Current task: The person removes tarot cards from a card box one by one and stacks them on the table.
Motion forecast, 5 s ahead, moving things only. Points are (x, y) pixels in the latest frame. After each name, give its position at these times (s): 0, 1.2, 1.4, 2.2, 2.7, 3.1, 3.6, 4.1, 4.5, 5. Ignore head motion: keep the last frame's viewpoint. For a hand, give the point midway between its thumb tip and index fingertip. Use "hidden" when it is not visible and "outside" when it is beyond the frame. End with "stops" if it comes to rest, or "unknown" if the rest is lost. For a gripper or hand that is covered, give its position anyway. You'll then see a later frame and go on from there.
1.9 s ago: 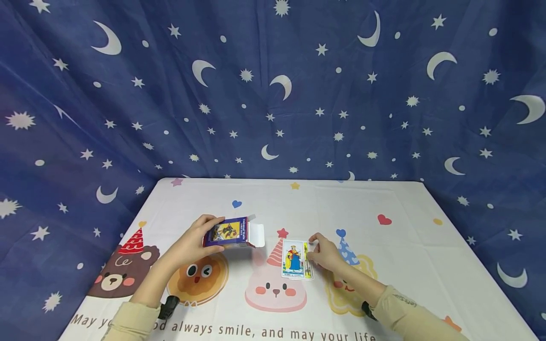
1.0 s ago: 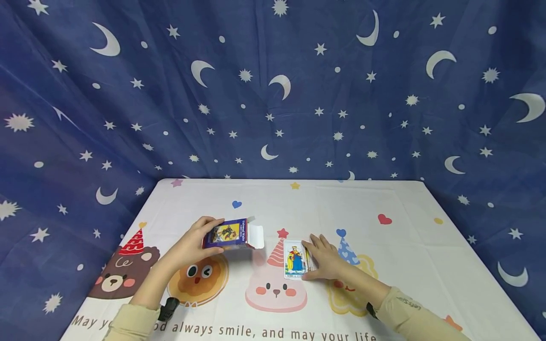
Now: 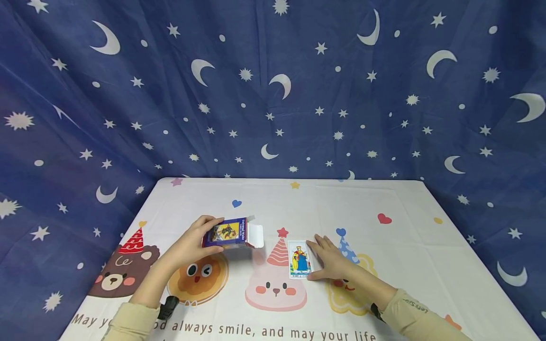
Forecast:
purple tarot card box: (226, 233) (227, 233) (228, 234) (235, 235) (241, 237) (247, 239) (249, 237) (251, 233) stops
left hand: (224, 234) (224, 234) (225, 235) (233, 235) (238, 238) (244, 240) (245, 238) stops

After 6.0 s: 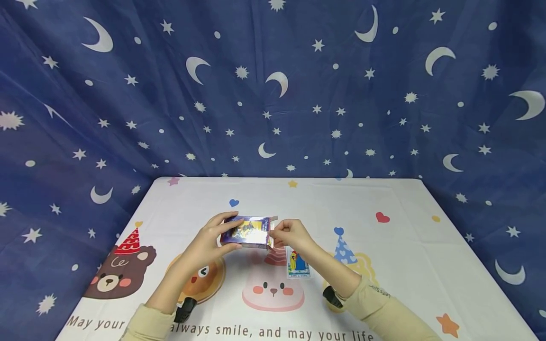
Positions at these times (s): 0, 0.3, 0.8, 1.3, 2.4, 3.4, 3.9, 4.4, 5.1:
purple tarot card box: (247, 231) (244, 229) (242, 228) hidden (233, 226) stops
tarot card with craftsman and yellow coins: hidden (272, 230) (274, 228) (275, 228) (287, 229) (300, 235) (301, 234) (304, 235) (301, 250)
right hand: (271, 234) (275, 232) (272, 241) (282, 237) (297, 231) (308, 227) (309, 225) (311, 229) (309, 244)

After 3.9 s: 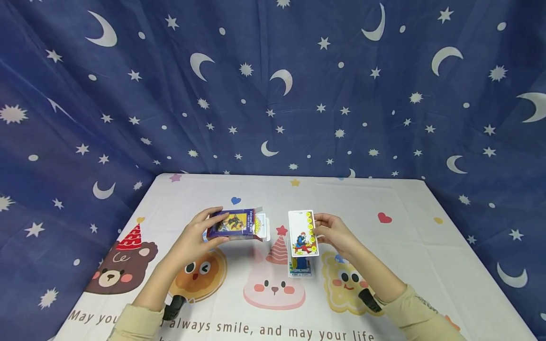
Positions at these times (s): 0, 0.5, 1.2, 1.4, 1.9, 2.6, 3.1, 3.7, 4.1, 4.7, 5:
tarot card with craftsman and yellow coins: (303, 233) (306, 234) (303, 249) (302, 252) (301, 255) (299, 257) stops
right hand: (311, 225) (314, 228) (311, 244) (309, 246) (309, 248) (309, 249) (306, 249) (303, 245) (296, 244) (295, 251) (296, 252)

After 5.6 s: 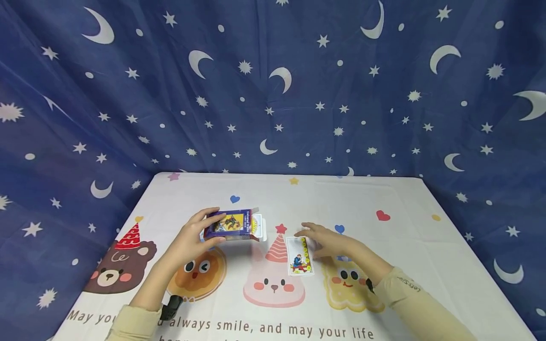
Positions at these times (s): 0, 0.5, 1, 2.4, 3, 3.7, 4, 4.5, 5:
purple tarot card box: (229, 224) (230, 225) (230, 225) (248, 224) (249, 223) (252, 226) (251, 225) (246, 223) (243, 222)
tarot card with yellow rainbow: (257, 225) (258, 226) (259, 226) (276, 225) (276, 225) (279, 227) (282, 227) (284, 225) (284, 223)
left hand: (224, 228) (225, 229) (226, 228) (242, 226) (243, 226) (246, 228) (245, 228) (242, 227) (239, 226)
right hand: (301, 245) (293, 239) (294, 236) (287, 223) (281, 225) (280, 234) (282, 233) (289, 229) (290, 231)

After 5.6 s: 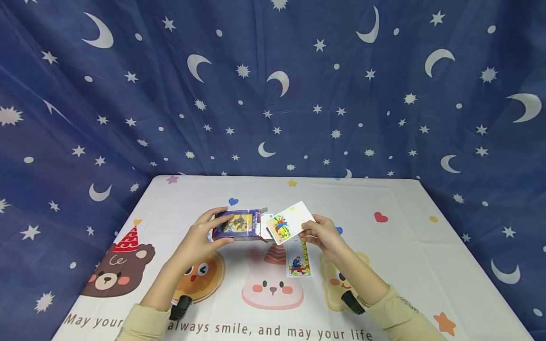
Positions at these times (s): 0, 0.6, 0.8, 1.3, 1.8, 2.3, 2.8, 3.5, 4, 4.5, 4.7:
tarot card with yellow rainbow: (289, 223) (300, 231) (302, 237) (304, 252) (301, 254) (299, 255) stops
right hand: (300, 225) (310, 227) (312, 231) (310, 238) (308, 243) (306, 244) (307, 245) (305, 245) (302, 246) (305, 244) (307, 246)

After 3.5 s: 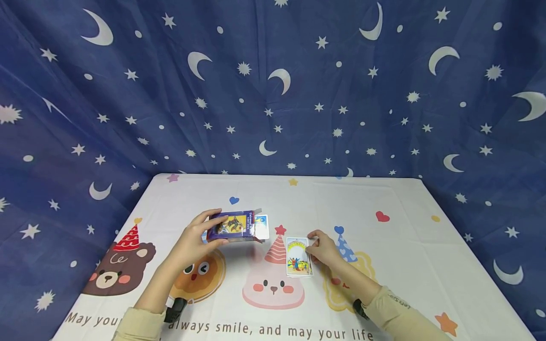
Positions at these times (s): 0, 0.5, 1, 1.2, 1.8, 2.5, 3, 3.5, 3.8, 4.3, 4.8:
right hand: (306, 244) (303, 245) (306, 244) (308, 245) (309, 247) (294, 239) (300, 254) (296, 255) (298, 260) (297, 261) (299, 242)

